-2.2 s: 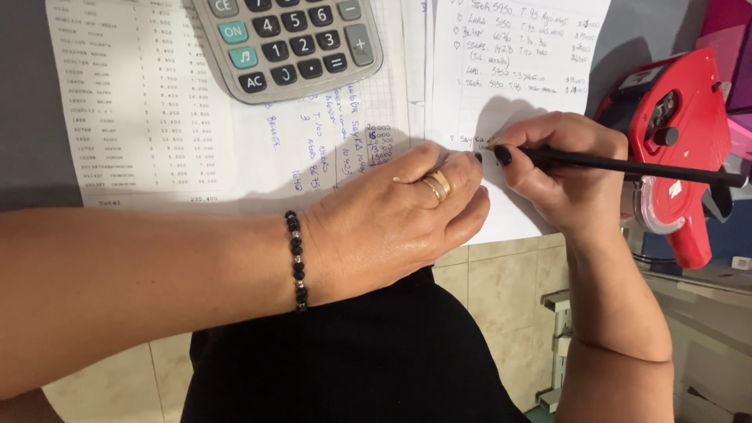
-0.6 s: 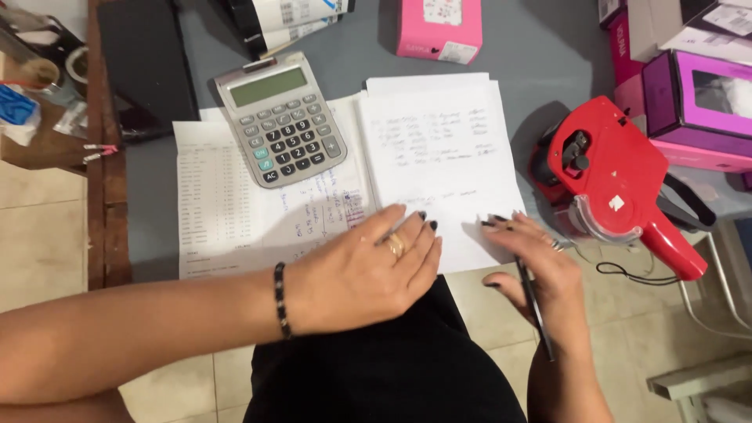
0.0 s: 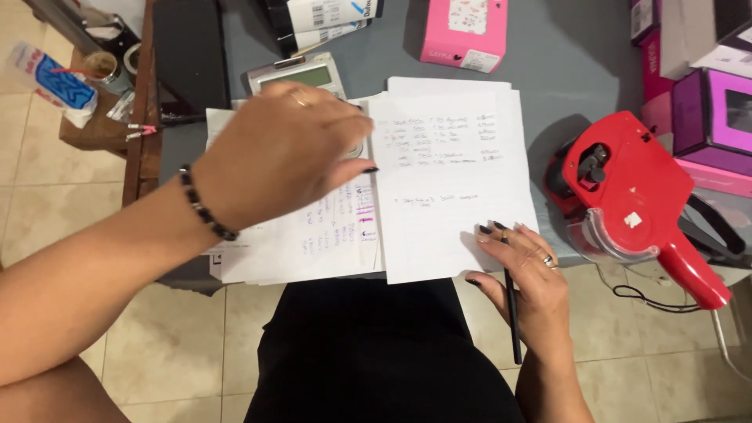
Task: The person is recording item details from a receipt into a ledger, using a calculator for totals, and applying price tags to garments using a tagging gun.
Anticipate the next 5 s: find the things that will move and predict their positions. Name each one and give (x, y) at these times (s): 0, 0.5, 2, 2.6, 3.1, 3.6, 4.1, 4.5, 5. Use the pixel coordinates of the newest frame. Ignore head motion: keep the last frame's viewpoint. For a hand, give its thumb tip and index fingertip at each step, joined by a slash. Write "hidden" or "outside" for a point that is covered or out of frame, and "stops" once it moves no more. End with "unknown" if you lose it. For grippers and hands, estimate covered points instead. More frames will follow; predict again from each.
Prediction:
black pen: (512, 305) (515, 300) (525, 291) (472, 296) (456, 307) (413, 83) (434, 75) stops
printed receipt: (229, 241) (229, 241) (229, 241) (229, 241) (229, 241) (266, 36) (332, 71) stops
handwritten ledger sheet: (447, 186) (457, 165) (471, 159) (435, 179) (429, 187) stops
left hand: (364, 177)/(351, 149) (276, 212)/(258, 183) (425, 218)/(429, 213) (315, 221)/(306, 231) (214, 108)/(210, 114) outside/(229, 8) (303, 36)/outside (303, 41)/outside (311, 51)/(323, 25)
right hand: (466, 273)/(484, 242) (479, 258)/(493, 231) (502, 243)/(507, 223) (428, 289)/(440, 239) (403, 303)/(427, 248) (356, 87)/outside (370, 61)/(383, 18) (371, 65)/(383, 23) (375, 65)/(389, 21)

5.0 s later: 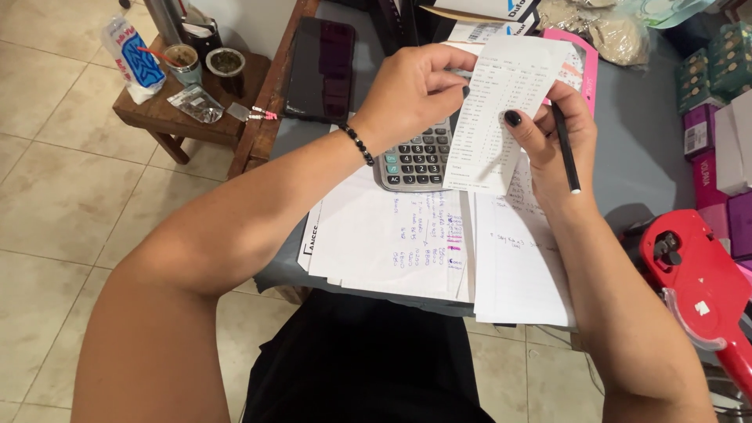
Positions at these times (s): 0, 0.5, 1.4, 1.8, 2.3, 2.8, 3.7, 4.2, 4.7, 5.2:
black pen: (564, 141) (566, 141) (566, 143) (566, 144) (557, 153) (567, 158) (482, 165) (462, 193) (460, 200) (492, 193)
printed receipt: (499, 114) (502, 110) (502, 112) (501, 110) (491, 118) (462, 101) (331, 257) (331, 265) stops
left hand: (466, 91)/(483, 74) (464, 95)/(481, 77) (462, 95)/(480, 81) (464, 94)/(479, 77) (484, 108)/(485, 70) (444, 59)/(438, 56) (288, 213)/(271, 201) (293, 218)/(281, 181) stops
right hand: (511, 117)/(529, 86) (512, 115)/(531, 84) (512, 116)/(534, 88) (512, 116)/(533, 86) (505, 122)/(522, 88) (537, 111)/(530, 91) (451, 195)/(459, 145) (437, 226)/(431, 178) (431, 235)/(428, 183) (463, 216)/(467, 179)

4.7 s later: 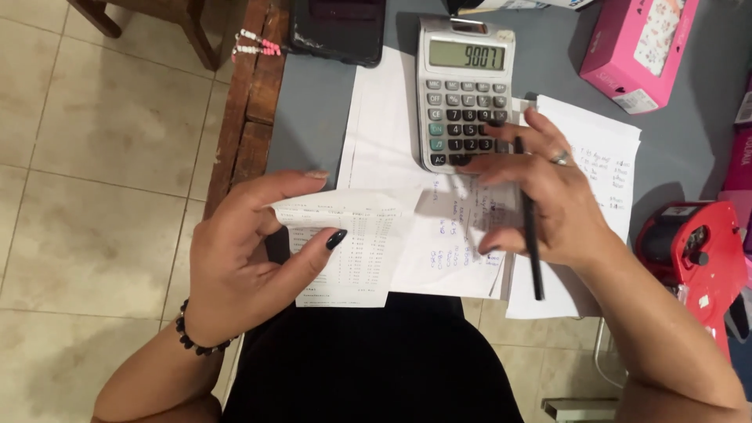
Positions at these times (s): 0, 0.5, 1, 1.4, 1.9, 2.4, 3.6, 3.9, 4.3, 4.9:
black pen: (529, 217) (562, 203) (524, 168) (534, 203) (526, 158) (611, 185) (748, 127) (673, 256) (599, 287) (694, 287)
printed receipt: (349, 247) (349, 245) (347, 245) (348, 244) (351, 245) (349, 251) (393, 209) (388, 202) (568, 373) (584, 373)
handwritten ledger sheet: (584, 188) (584, 188) (584, 188) (584, 188) (584, 188) (584, 188) (584, 188) (584, 188) (584, 223) (642, 230)
left hand: (328, 236)/(313, 186) (328, 234)/(313, 184) (328, 231)/(315, 186) (329, 234)/(315, 184) (330, 230)/(317, 182) (330, 232)/(317, 179) (370, 192)/(345, 135) (375, 196)/(348, 141) (533, 357)/(557, 349) (545, 330)/(558, 349)
right hand: (487, 255)/(487, 183) (522, 227)/(528, 172) (483, 210)/(500, 132) (489, 237)/(492, 167) (480, 202)/(493, 127) (588, 163)/(580, 127) (728, 81)/(705, 72) (642, 257)/(663, 203) (559, 278)/(636, 216) (620, 248)/(623, 237)

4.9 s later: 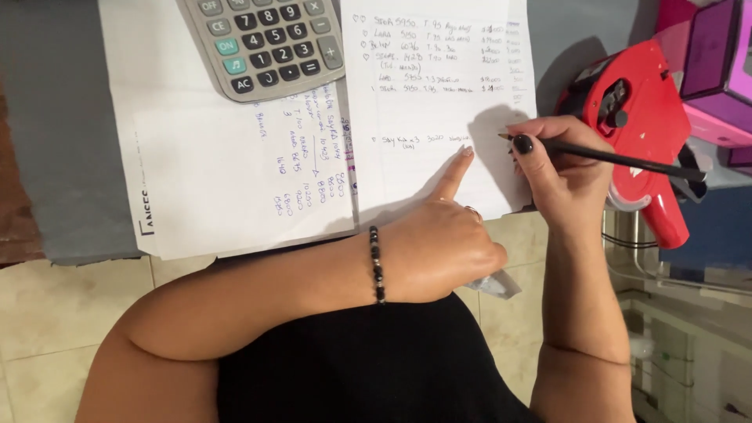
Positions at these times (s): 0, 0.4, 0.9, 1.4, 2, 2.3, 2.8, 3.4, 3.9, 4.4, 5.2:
black pen: (605, 156) (598, 150) (630, 162) (608, 156) (604, 156) (603, 157) (602, 159) (503, 212) (520, 214) (524, 178) (535, 195)
printed receipt: (496, 284) (494, 284) (498, 219) outside outside outside (80, 48) outside outside outside outside
handwritten ledger sheet: (432, 112) (432, 112) (432, 112) (422, 124) (429, 110) (430, 103) (434, 102) (451, 104) (458, 106) stops
left hand: (452, 249)/(464, 266) (460, 253)/(464, 274) (454, 215)/(455, 190) outside outside outside (61, 21)/outside outside outside outside outside
right hand: (520, 135)/(525, 121) (523, 133)/(520, 128) (536, 138)/(539, 135) (534, 136)/(531, 125) (537, 134)/(533, 125) (536, 136)/(532, 126) (542, 136)/(537, 125) (477, 239)/(460, 170) (493, 230)/(465, 155) (502, 179)/(480, 142) (505, 193)/(485, 140)

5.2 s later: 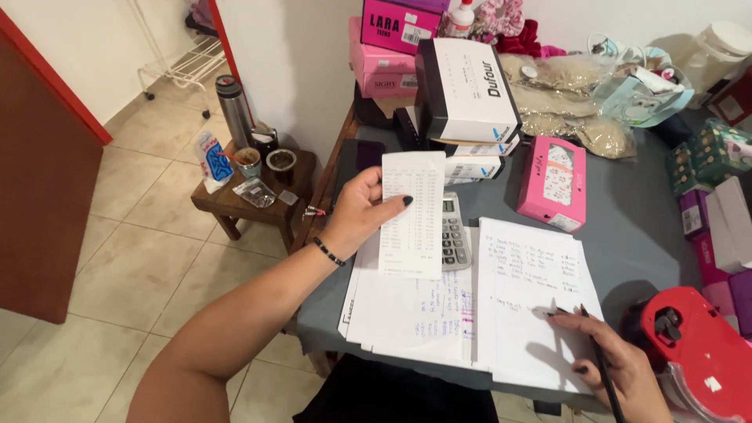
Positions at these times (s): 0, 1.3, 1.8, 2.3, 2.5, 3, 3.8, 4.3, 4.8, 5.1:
black pen: (602, 369) (598, 358) (597, 359) (597, 357) (596, 356) (596, 355) (596, 357) (595, 357) (595, 349) (598, 348)
printed receipt: (412, 215) (418, 226) (417, 224) (420, 228) (421, 229) (418, 231) (418, 229) (419, 232) (427, 246) (433, 245)
left hand: (408, 201)/(406, 178) (416, 209)/(415, 186) (415, 208)/(414, 184) (416, 212)/(415, 186) (416, 214)/(416, 187) (416, 214)/(417, 187) (414, 213)/(415, 186) (415, 215)/(416, 189) (422, 232)/(426, 207) (426, 240)/(432, 212)

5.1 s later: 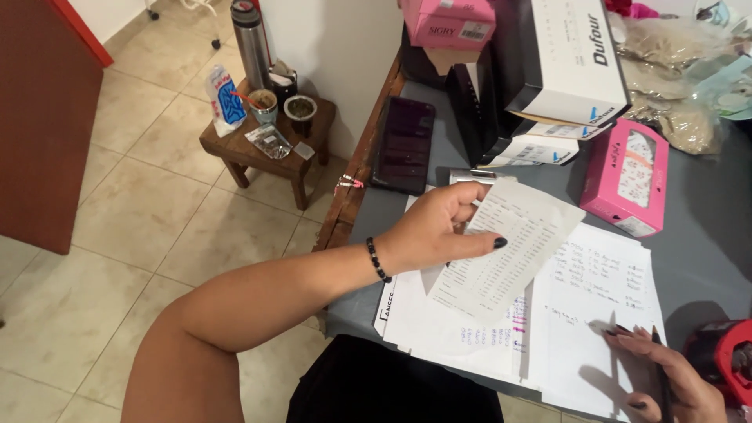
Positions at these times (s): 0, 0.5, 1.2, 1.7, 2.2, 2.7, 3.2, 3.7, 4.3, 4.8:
black pen: (663, 378) (664, 373) (676, 372) (664, 379) (664, 381) (664, 379) (661, 407) (658, 405) outside outside
printed receipt: (505, 249) (503, 254) (504, 262) (503, 262) (505, 265) (503, 262) (487, 228) (487, 226) (475, 228) (518, 220)
left hand: (499, 243)/(508, 208) (497, 247)/(505, 211) (501, 252)/(499, 231) (498, 251)/(508, 215) (499, 254)/(503, 214) (500, 251)/(505, 213) (481, 218)/(478, 195) (487, 216)/(486, 196) (480, 204)/(476, 200) (500, 199)/(453, 225)
right hand: (634, 391)/(628, 339) (634, 389)/(629, 338) (642, 389)/(637, 335) (635, 391)/(632, 338) (635, 394)/(632, 341) (634, 389)/(630, 338) (623, 406)/(622, 343) (621, 406)/(621, 346) (738, 409)/(743, 367) outside/(720, 364)

